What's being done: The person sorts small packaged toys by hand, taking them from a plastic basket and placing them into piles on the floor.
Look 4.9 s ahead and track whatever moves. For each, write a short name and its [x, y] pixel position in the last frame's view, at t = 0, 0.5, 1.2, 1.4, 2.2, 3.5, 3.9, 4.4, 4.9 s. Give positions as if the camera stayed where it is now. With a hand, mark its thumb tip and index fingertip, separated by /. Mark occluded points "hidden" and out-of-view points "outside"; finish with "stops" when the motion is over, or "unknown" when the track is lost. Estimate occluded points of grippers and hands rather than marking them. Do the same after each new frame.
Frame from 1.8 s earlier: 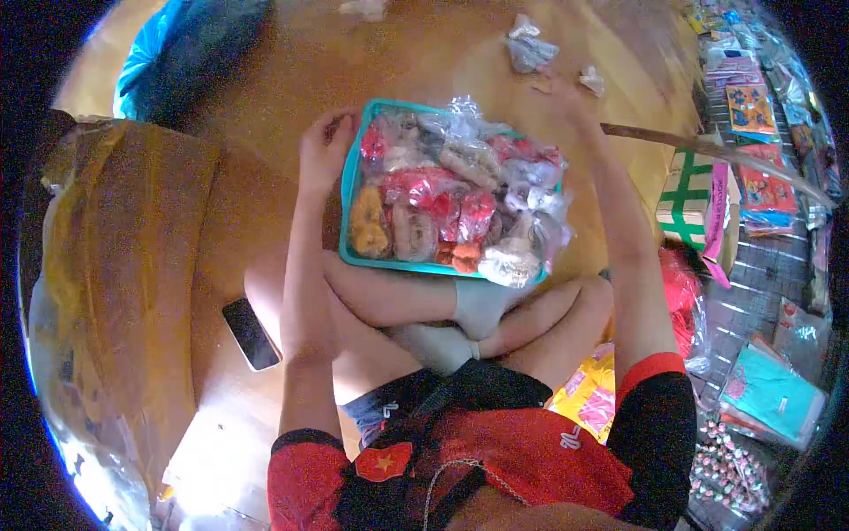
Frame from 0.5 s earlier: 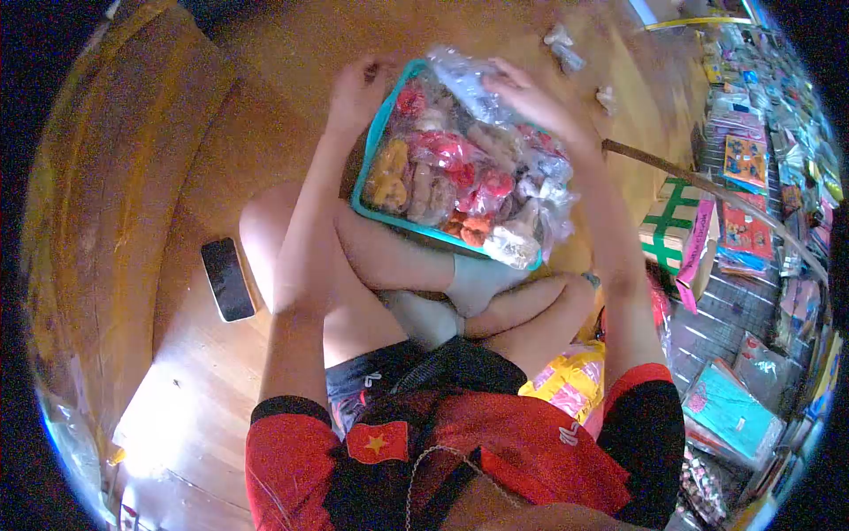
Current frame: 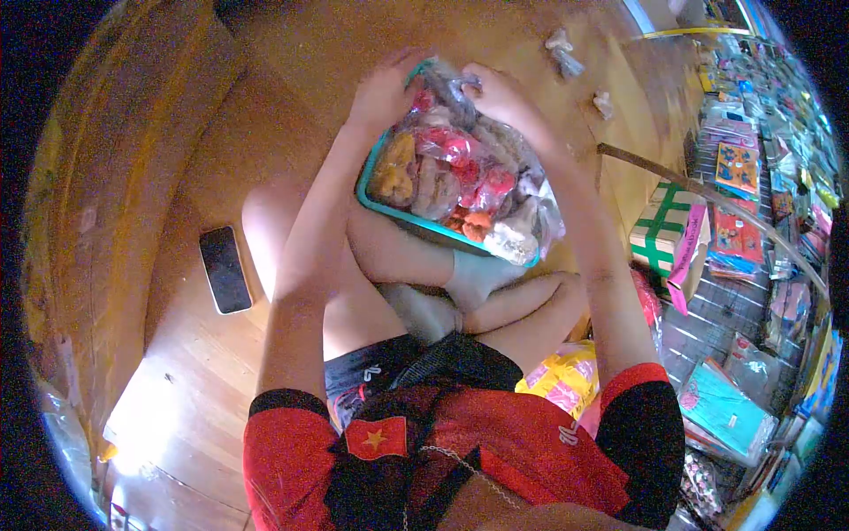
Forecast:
grey-blue plush toy in clear bag: [448, 88] [453, 90] [466, 88] stops
grey-blue plush toy in clear bag: [566, 62] [566, 62] [573, 61] [568, 63] [586, 66] [479, 120] [468, 118] [486, 120] [483, 119]
left hand: [419, 81]/[425, 58] [438, 99]/[448, 71] [455, 103]/[459, 61] [458, 101]/[458, 68] [451, 82]/[444, 71] [456, 121]/[461, 96] [460, 108]/[479, 88] [470, 129]/[485, 107] [390, 48]/[398, 42]
right hand: [461, 87]/[463, 73] [449, 88]/[456, 78] [561, 67]/[572, 61] [561, 74]/[576, 65] [592, 76]/[594, 70] [474, 138]/[486, 116] [469, 139]/[480, 120] [512, 130]/[533, 105] [595, 107]/[607, 106]

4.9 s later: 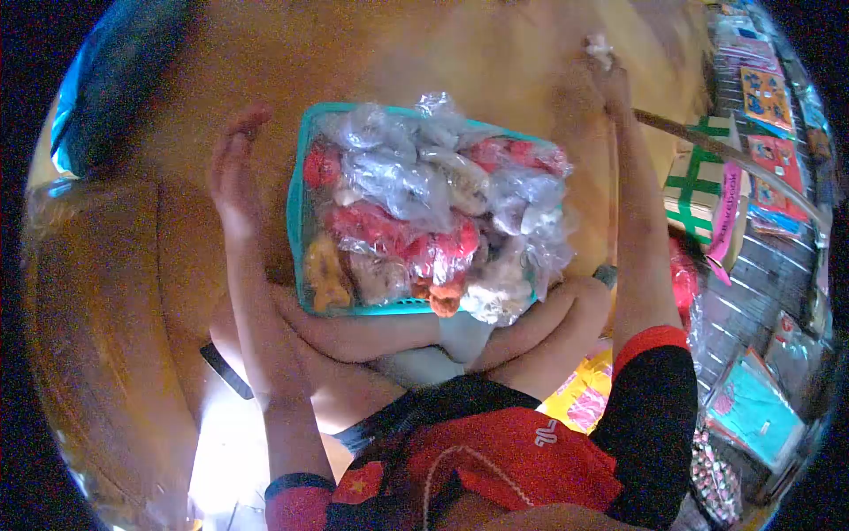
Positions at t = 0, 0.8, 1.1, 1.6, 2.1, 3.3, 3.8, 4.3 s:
small white plush toy in clear bag: [600, 50] [599, 78] [592, 75] [614, 111] [509, 243] [488, 231] [493, 239] [496, 239]
cream fluffy plush toy in clear bag: [496, 295] [496, 295] [496, 295] [496, 295] [496, 295] [496, 295] [496, 295] [469, 360]
left hand: [245, 140]/[257, 116] [262, 140]/[270, 128] [263, 131]/[271, 122] [277, 135]/[285, 122] [454, 310]/[464, 283] [460, 258]/[466, 235] [475, 352]/[486, 333] [469, 395]/[483, 373]
right hand: [588, 61]/[604, 54] [614, 82]/[628, 73] [592, 84]/[608, 70] [621, 122]/[633, 106] [499, 279]/[527, 250] [479, 248]/[502, 234] [483, 277]/[527, 243] [546, 334]/[556, 313]

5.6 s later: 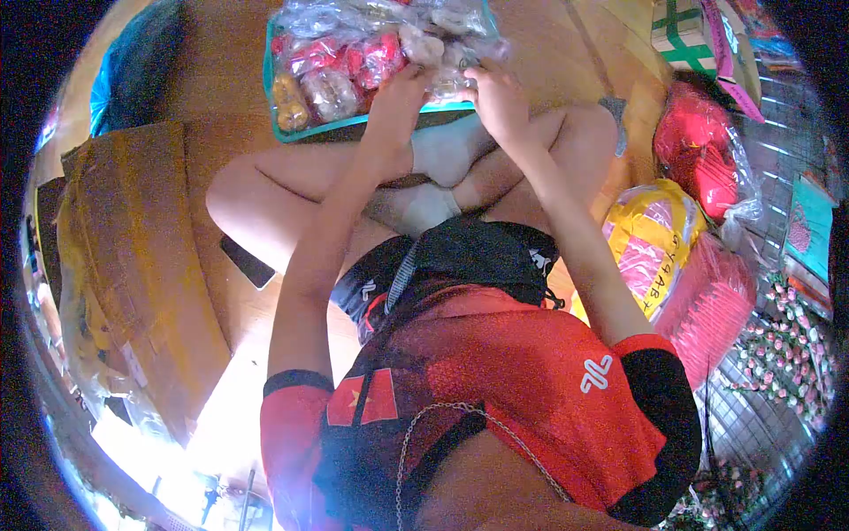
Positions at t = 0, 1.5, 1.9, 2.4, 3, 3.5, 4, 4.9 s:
white plush toy in bag with round logo: hidden outside outside outside [428, 15] [371, 142] [347, 78] [362, 67]
left hand: [425, 97]/[432, 70] [416, 91]/[417, 73] [418, 95]/[414, 75] [420, 98]/[418, 77] [420, 109]/[410, 73] [379, 157]/[360, 133] [353, 90]/[332, 66] [359, 86]/[357, 76]
right hand: [462, 91]/[467, 74] outside outside outside [486, 52]/[496, 34] [417, 168]/[410, 146] [434, 147]/[423, 141] [431, 126]/[423, 123]

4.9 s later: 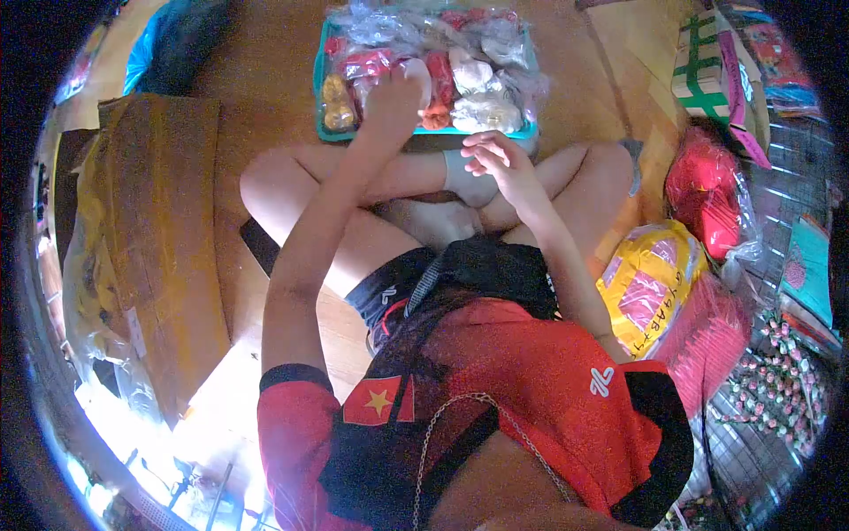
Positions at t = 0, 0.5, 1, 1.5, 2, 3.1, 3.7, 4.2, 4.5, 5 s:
beige plush toy in clear bag: outside outside outside hidden hidden [327, 45] [338, 39] [328, 54] stops
left hand: [408, 99]/[408, 90] [411, 104]/[407, 86] outside outside outside [328, 37]/[319, 24] [342, 58]/[329, 39] [325, 68]/[335, 37] [333, 73]/[337, 50] [337, 69]/[336, 54]
right hand: [476, 147]/[467, 143] [493, 126]/[494, 111] [461, 115]/[456, 87] [456, 126]/[450, 99] [458, 121]/[450, 100] [465, 112]/[465, 97] stops

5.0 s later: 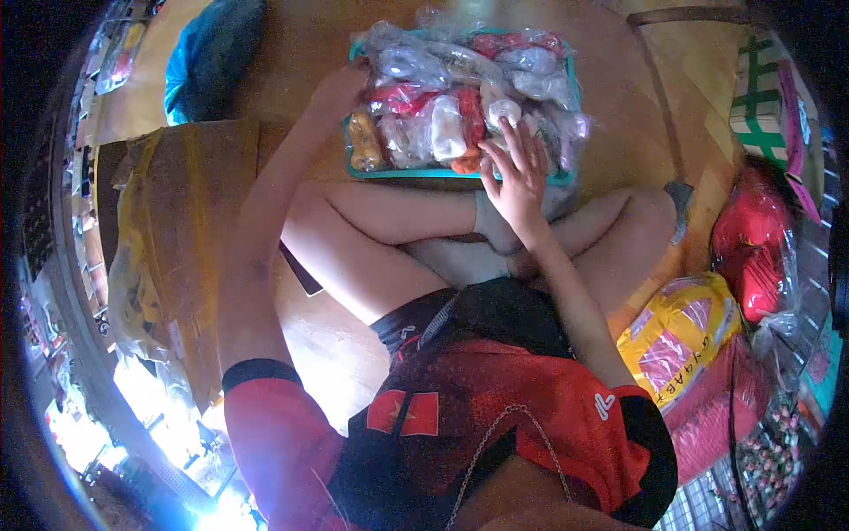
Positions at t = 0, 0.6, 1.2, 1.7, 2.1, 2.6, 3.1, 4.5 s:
left hand: [365, 100]/[365, 84] [362, 99]/[370, 81] [460, 130]/[454, 99] [444, 150]/[442, 115] [370, 166]/[369, 129] [373, 101]/[367, 68] [410, 62]/[415, 47] [385, 72]/[402, 53]
right hand: [490, 160]/[486, 143] [487, 167]/[496, 132] [484, 139]/[492, 101] [478, 150]/[489, 110] [488, 148]/[490, 112] [488, 116]/[492, 74] [430, 66]/[427, 48] [395, 38]/[382, 28]

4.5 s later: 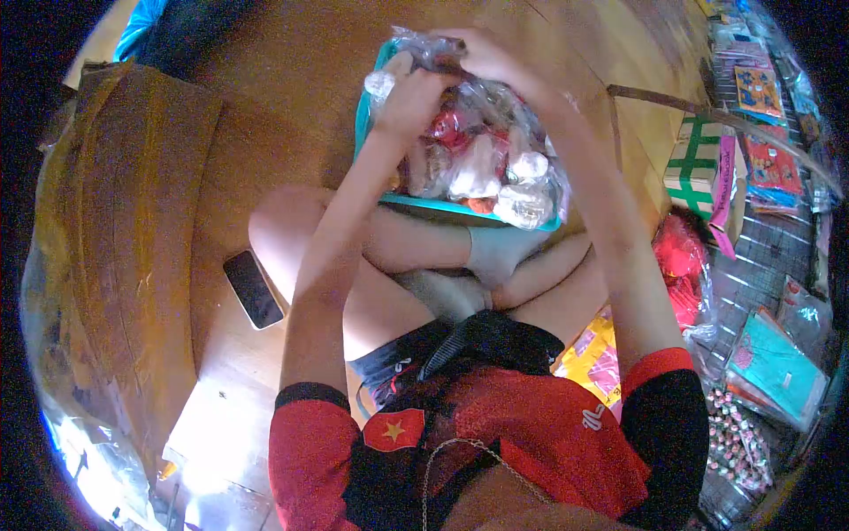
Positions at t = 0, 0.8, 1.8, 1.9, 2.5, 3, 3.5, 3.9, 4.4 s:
beige plush toy in clear bag: [387, 80] [389, 102] [390, 86] [390, 86] [387, 90] [385, 89] [388, 85] stops
left hand: [437, 89]/[460, 76] [412, 60]/[415, 52] [401, 51]/[399, 35] [394, 43]/[398, 43] [410, 30]/[397, 49] [409, 33]/[399, 54] [403, 30]/[398, 38] [487, 78]/[486, 64] [490, 82]/[483, 72]
right hand: [446, 55]/[433, 38] [429, 53]/[435, 46] [417, 56]/[433, 32] [420, 63]/[435, 39] [452, 45]/[461, 28] [555, 121]/[553, 114] [552, 106]/[553, 93] [491, 92]/[493, 76] [494, 100]/[493, 91]

